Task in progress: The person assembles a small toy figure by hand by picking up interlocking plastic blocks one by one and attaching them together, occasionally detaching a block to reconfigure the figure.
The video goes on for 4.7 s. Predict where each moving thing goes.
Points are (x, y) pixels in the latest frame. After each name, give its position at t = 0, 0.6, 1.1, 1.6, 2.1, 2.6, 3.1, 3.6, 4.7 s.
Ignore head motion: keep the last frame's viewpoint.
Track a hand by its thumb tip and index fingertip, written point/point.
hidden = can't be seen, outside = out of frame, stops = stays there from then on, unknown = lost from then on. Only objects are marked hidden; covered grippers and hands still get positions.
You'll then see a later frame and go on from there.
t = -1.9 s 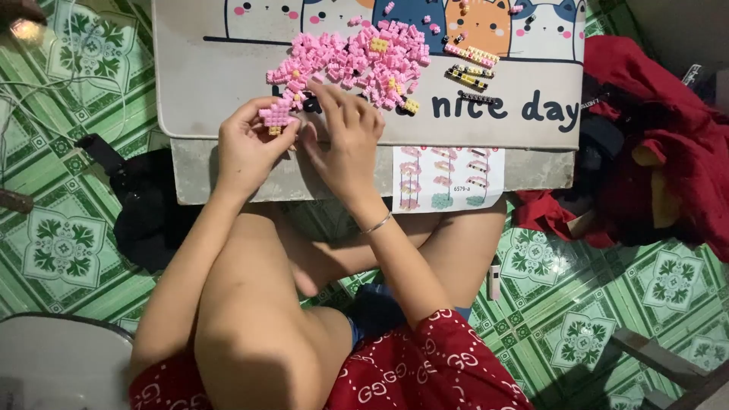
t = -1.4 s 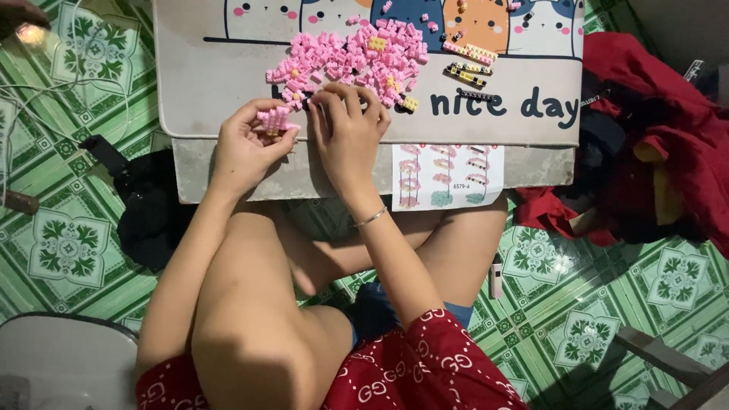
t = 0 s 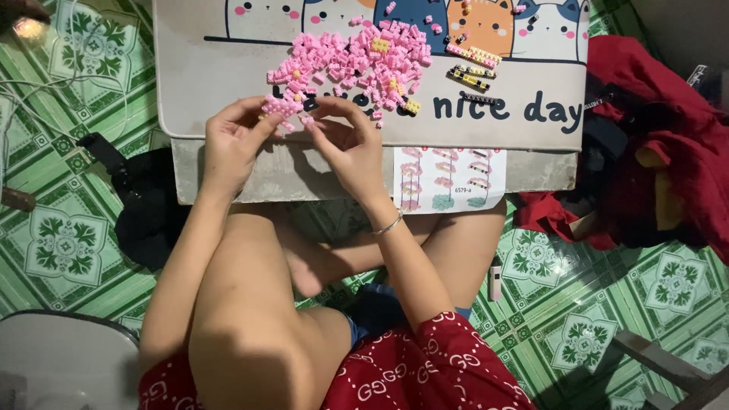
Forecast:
left hand: (280, 115)/(274, 100) (290, 121)/(282, 103) (293, 121)/(285, 104) (291, 121)/(283, 105) (293, 126)/(284, 105) (294, 126)/(283, 101) (294, 121)/(282, 98) (282, 116)/(277, 100) (283, 117)/(279, 100)
right hand: (308, 125)/(316, 99) (305, 130)/(320, 98) (304, 128)/(322, 94) (303, 130)/(322, 94) (300, 129)/(320, 92) (300, 128)/(316, 94) (300, 126)/(301, 114) stops

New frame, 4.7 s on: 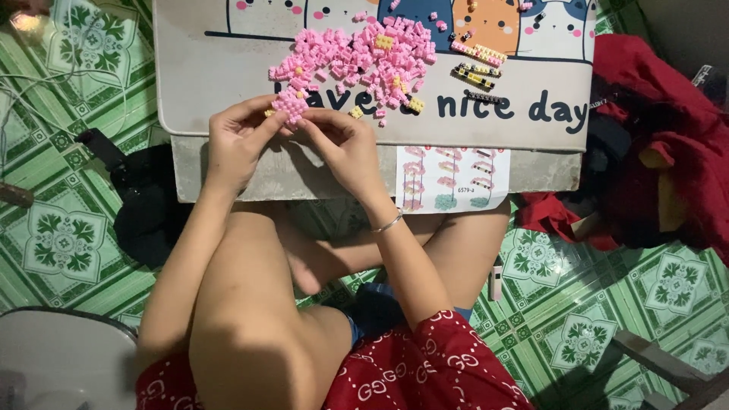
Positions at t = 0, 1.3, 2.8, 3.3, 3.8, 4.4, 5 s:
pink and yellow block figure: (289, 107) (261, 95) (260, 103) (261, 104) (277, 114) (277, 121) (278, 122)
left hand: (284, 115)/(281, 97) (271, 105)/(258, 88) (272, 106)/(263, 89) (273, 104)/(266, 94) (271, 106)/(271, 95) (281, 114)/(274, 103) (286, 116)/(278, 104)
right hand: (304, 127)/(302, 115) (336, 104)/(336, 80) (302, 110)/(300, 98) (295, 109)/(299, 92) (295, 117)/(295, 97) (293, 119)/(294, 105) (291, 121)/(292, 107)

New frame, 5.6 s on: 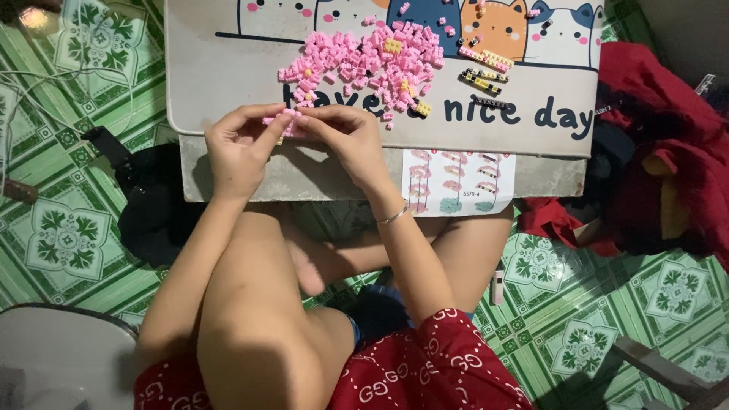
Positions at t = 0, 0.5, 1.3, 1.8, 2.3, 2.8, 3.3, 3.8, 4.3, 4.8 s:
pink and yellow block figure: (286, 123) (286, 122) (285, 122) (286, 123) (289, 124) (269, 109) (267, 114) (263, 107) (280, 107) (277, 105)
left hand: (292, 117)/(285, 107) (293, 117)/(284, 107) (292, 117)/(285, 107) (294, 116)/(286, 106) (295, 117)/(288, 110) (257, 98)/(248, 81) (259, 110)/(251, 89) (261, 100)/(254, 82) (282, 115)/(274, 93) (281, 113)/(272, 91)
right hand: (299, 122)/(301, 110) (299, 122)/(301, 110) (299, 121)/(301, 109) (299, 119)/(302, 109) (296, 125)/(287, 107) (343, 100)/(333, 78) (297, 114)/(296, 96) (299, 110)/(298, 103) (306, 112)/(303, 100) (304, 116)/(300, 104)

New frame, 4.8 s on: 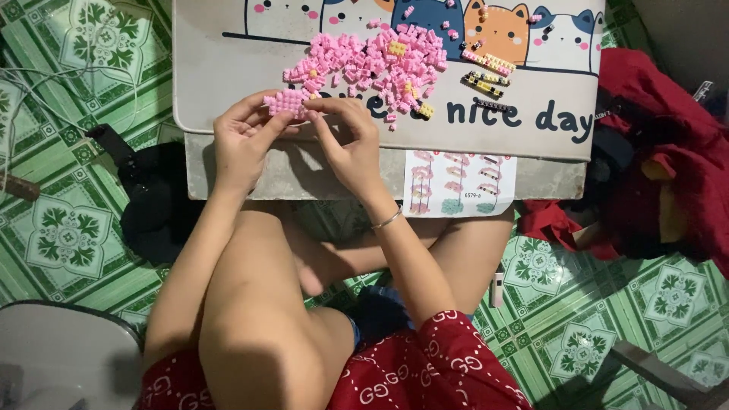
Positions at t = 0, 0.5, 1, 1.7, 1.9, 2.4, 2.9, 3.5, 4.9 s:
left hand: (289, 112)/(280, 91) (296, 114)/(284, 91) (298, 116)/(288, 94) (299, 113)/(289, 92) (301, 117)/(289, 93) (306, 120)/(288, 92) (302, 117)/(285, 91) (296, 116)/(279, 93) (290, 109)/(281, 89)

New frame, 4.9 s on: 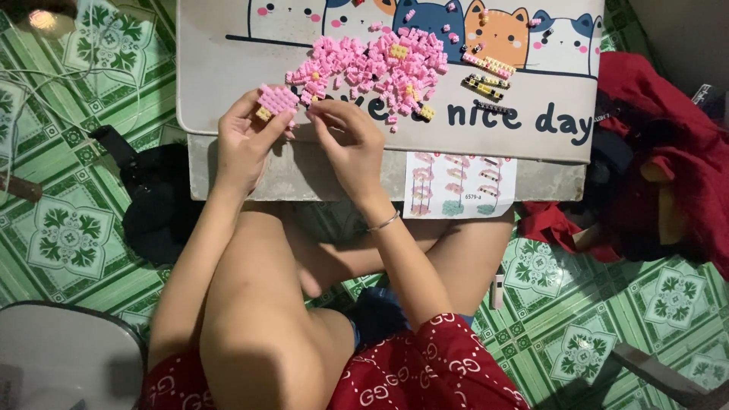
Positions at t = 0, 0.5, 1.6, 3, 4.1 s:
right hand: (311, 116)/(314, 104) (308, 117)/(322, 89) (306, 121)/(326, 87) (304, 123)/(304, 109) (304, 124)/(303, 113)

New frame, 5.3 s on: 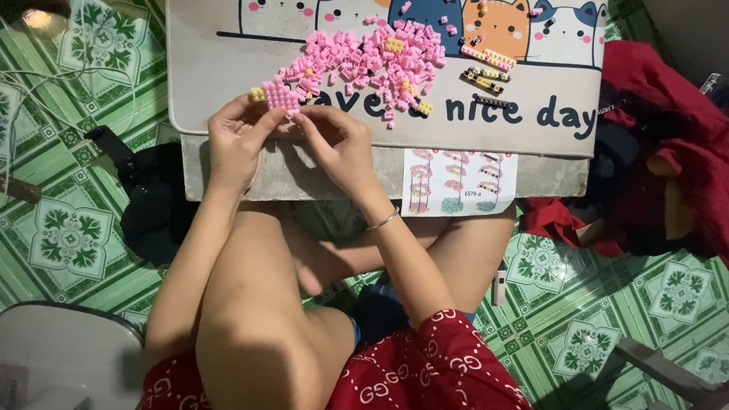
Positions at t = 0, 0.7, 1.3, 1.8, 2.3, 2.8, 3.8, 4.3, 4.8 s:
pink and yellow block figure: (278, 97) (279, 99) (280, 102) (278, 101) (279, 111) (272, 105) stops
left hand: (286, 107)/(276, 96) (286, 109)/(277, 100) (288, 114)/(281, 102) (289, 114)/(282, 106) (291, 121)/(280, 113) (273, 111)/(266, 108) (274, 113)/(267, 96) (266, 112)/(263, 98) (264, 112)/(262, 97)
right hand: (300, 122)/(299, 109) (299, 122)/(298, 109) (299, 120)/(298, 111) (298, 122)/(298, 106) (307, 115)/(300, 102) (302, 124)/(303, 88) (298, 121)/(300, 108) stops

